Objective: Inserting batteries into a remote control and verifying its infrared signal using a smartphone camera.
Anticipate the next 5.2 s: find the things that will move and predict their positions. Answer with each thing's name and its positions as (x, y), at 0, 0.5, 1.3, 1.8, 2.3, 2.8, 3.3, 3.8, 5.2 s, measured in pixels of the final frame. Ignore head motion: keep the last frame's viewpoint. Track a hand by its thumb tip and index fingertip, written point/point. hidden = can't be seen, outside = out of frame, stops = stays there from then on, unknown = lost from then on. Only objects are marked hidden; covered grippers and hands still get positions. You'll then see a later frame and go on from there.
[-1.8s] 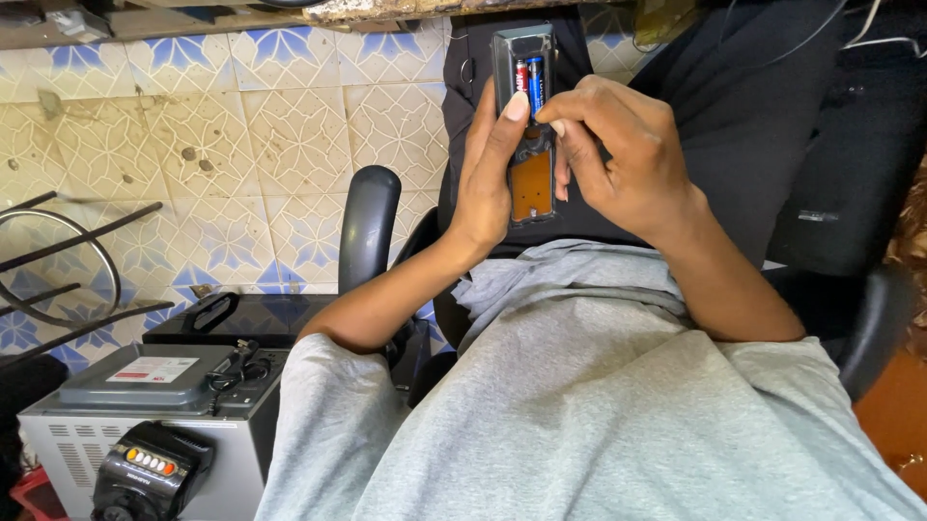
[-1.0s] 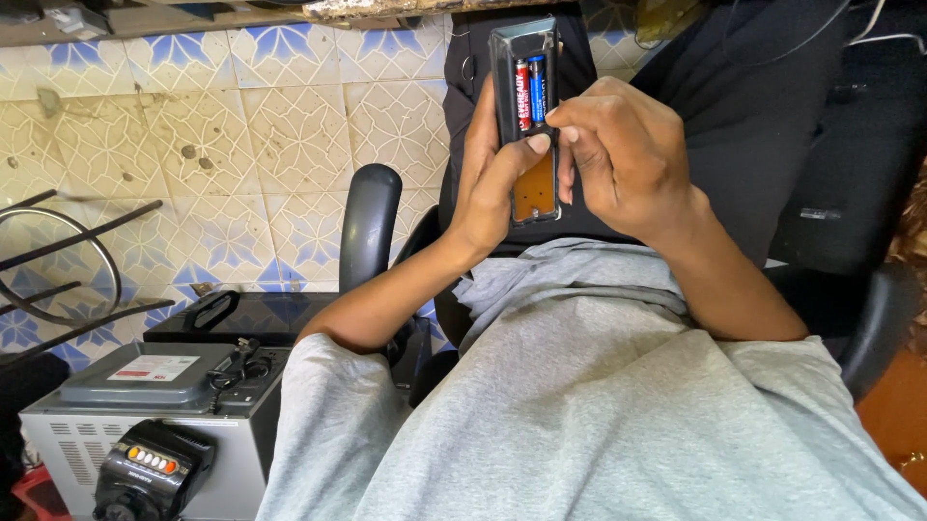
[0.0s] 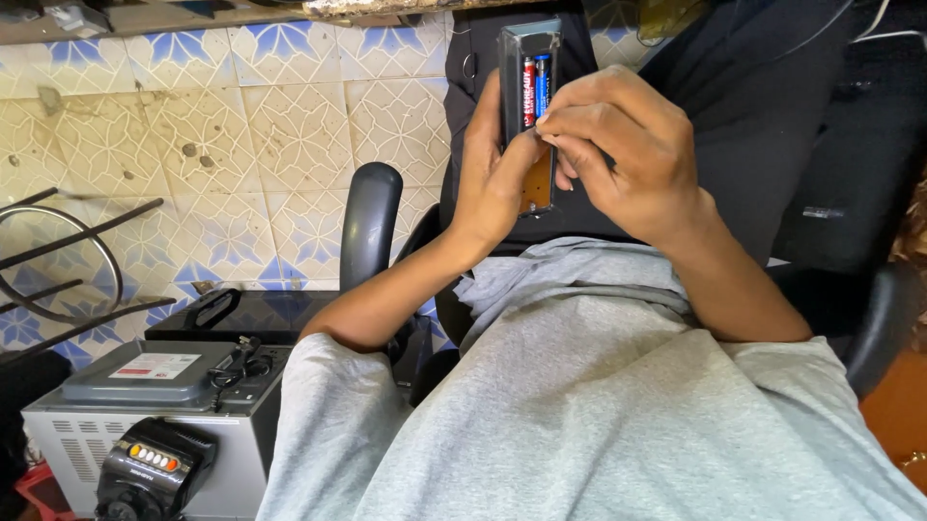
left hand: (541, 127)/(547, 102) (558, 127)/(564, 79) (545, 124)/(549, 72) (543, 126)/(547, 71) (542, 126)/(544, 71) (542, 127)/(546, 74) (543, 129)/(550, 78) (546, 129)/(548, 91) (545, 126)/(541, 95)
right hand: (553, 118)/(547, 123) (571, 115)/(566, 106) (571, 111)/(561, 110) (567, 113)/(555, 114) (563, 115)/(553, 111) (559, 117)/(552, 113) (571, 109)/(559, 111) (568, 122)/(558, 124) (559, 111)/(543, 129)

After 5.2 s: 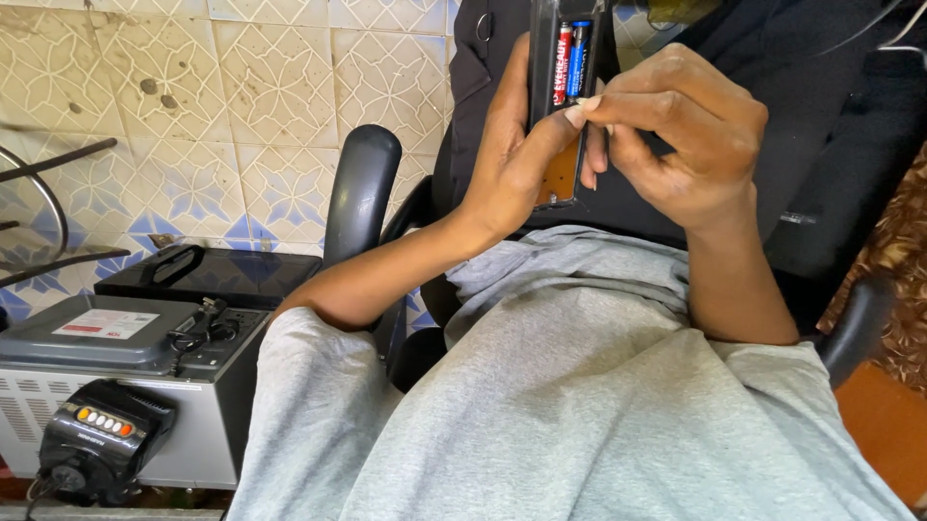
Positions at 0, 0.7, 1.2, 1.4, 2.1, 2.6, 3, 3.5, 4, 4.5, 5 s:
black remote control: (562, 101) (560, 102) (559, 104) (560, 102) (565, 104) (566, 107) (565, 105) (568, 105) (572, 111) (580, 107) (593, 123)
left hand: (591, 103)/(589, 66) (586, 103)/(587, 66) (582, 107)/(586, 68) (583, 105)/(587, 69) (591, 109)/(595, 62) (591, 113)/(597, 68) (587, 111)/(597, 67) (591, 114)/(600, 66) (596, 118)/(600, 68) (590, 93)/(617, 52) (579, 91)/(635, 76)
right hand: (604, 87)/(586, 106) (604, 86)/(581, 106) (602, 84)/(581, 107) (604, 84)/(582, 104) (614, 98)/(604, 100) (629, 96)/(615, 97) (619, 109)/(594, 118) (626, 108)/(602, 106) (641, 111)/(623, 103) outside/(686, 4) outside

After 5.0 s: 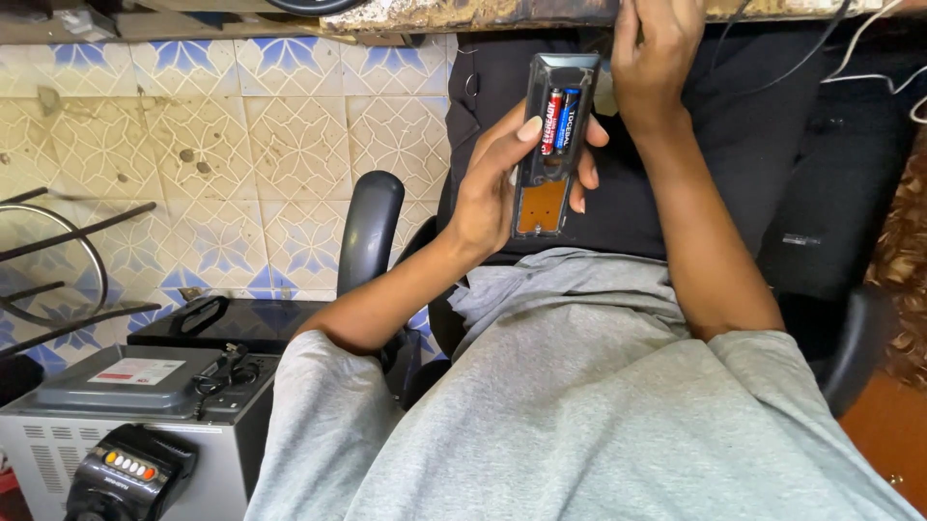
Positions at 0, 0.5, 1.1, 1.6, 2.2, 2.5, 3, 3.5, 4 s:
black remote control: (553, 149) (564, 165) (513, 117) (549, 133) (650, 176) (708, 211) (705, 225) (683, 225) (673, 228)
left hand: (537, 124)/(586, 110) (540, 158)/(599, 140) (487, 81)/(522, 48) (508, 111)/(533, 106) (505, 102)/(515, 83) (468, 202)/(466, 170) (458, 266)/(466, 273) (462, 278)/(474, 262) (464, 269)/(464, 259)
right hand: outside/(625, 2) outside/(625, 0) (591, 43)/outside (531, 158)/(507, 144) (623, 176)/(606, 147) (697, 198)/(666, 177) (691, 214)/(660, 189) (669, 216)/(643, 187) (662, 219)/(636, 196)

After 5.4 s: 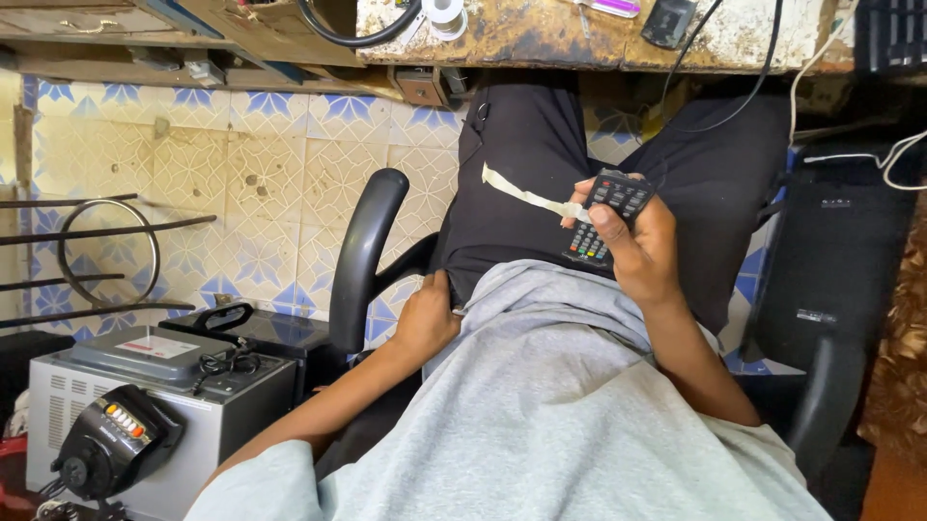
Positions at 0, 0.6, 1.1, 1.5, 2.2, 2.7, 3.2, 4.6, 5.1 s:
black remote control: (604, 219) (607, 221) (610, 219) (597, 220) (603, 213) (609, 209) (597, 216) (564, 224) (559, 226)
smartphone in maroon case: hidden hidden (445, 316) (456, 319) (450, 293) (408, 314) (480, 167) (469, 156) (471, 159)
left hand: (452, 313)/(445, 290) (454, 308)/(446, 275) (444, 335)/(435, 298) (464, 346)/(455, 311) (478, 304)/(454, 283) (424, 343)/(420, 288) (437, 163)/(511, 163) (424, 105)/(493, 82) (428, 107)/(499, 86)
right hand: (597, 207)/(580, 190) (600, 211)/(581, 194) (598, 209)/(581, 193) (585, 211)/(567, 197) (590, 200)/(576, 181) (591, 195)/(587, 174) (581, 198)/(579, 185) (544, 218)/(547, 206) (538, 218)/(544, 207)

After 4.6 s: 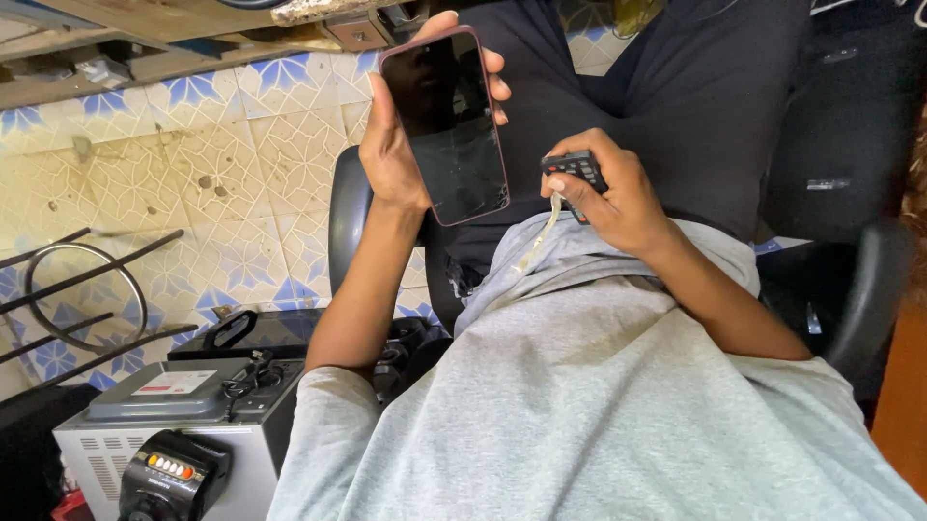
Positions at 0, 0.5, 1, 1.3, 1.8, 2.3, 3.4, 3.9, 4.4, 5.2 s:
black remote control: (577, 179) (570, 182) (570, 181) (571, 180) (570, 182) (572, 219) (575, 163) (567, 169) (568, 172) (583, 152)
smartphone in maroon case: (446, 126) (450, 130) (452, 129) (451, 130) (454, 132) (454, 132) (461, 132) (465, 132) (465, 132) (477, 154)
left hand: (375, 77)/(453, 21) (381, 79)/(461, 23) (383, 80)/(462, 23) (384, 80)/(464, 25) (390, 81)/(467, 27) (391, 82)/(471, 30) (399, 77)/(475, 30) (403, 77)/(477, 38) (406, 76)/(487, 55) (407, 93)/(516, 65)
right hand: (553, 179)/(551, 161) (545, 179)/(547, 163) (545, 179)/(548, 163) (546, 179)/(547, 165) (547, 183)/(547, 166) (541, 225)/(544, 204) (566, 144)/(556, 143) (561, 174)/(542, 150) (566, 181)/(553, 167) (575, 160)/(563, 148)

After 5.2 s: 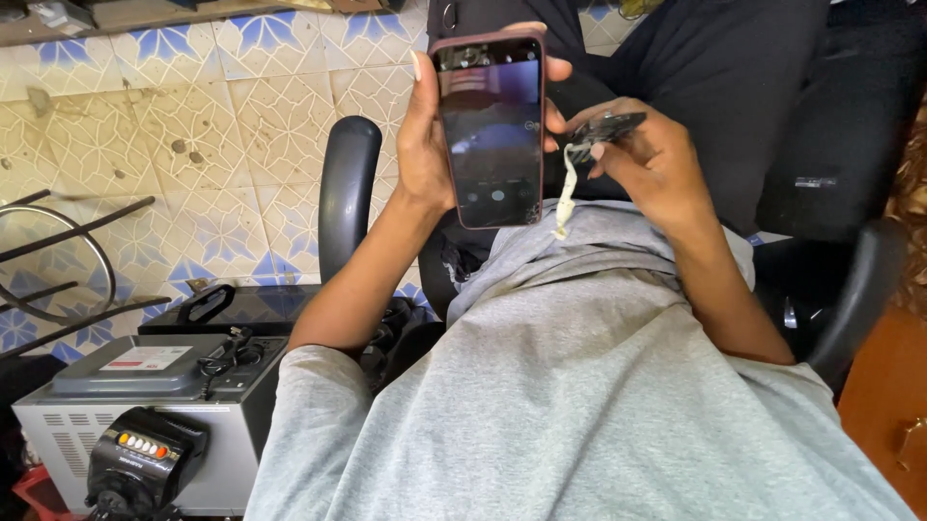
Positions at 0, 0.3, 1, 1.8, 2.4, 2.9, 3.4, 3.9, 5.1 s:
black remote control: (598, 136) (612, 125) (609, 85) (610, 92) (606, 96) (603, 97) (592, 100) (554, 117) (553, 113)
smartphone in maroon case: (491, 132) (555, 206) (585, 197) (593, 203) (592, 202) stops
left hand: (420, 58)/(538, 35) (493, 124)/(617, 164) (529, 157)/(647, 211) (545, 172)/(658, 202) (545, 169)/(656, 200) (544, 168)/(655, 203) (545, 166)/(652, 200) (544, 166)/(651, 195) (542, 162)/(648, 191)
right hand: (589, 144)/(578, 131) (595, 120)/(597, 114) (653, 201)/(598, 102) (654, 198)/(597, 105) (655, 202)/(596, 111) (654, 203)/(598, 113) (648, 201)/(593, 114) (609, 150)/(572, 124) (608, 149)/(573, 126)

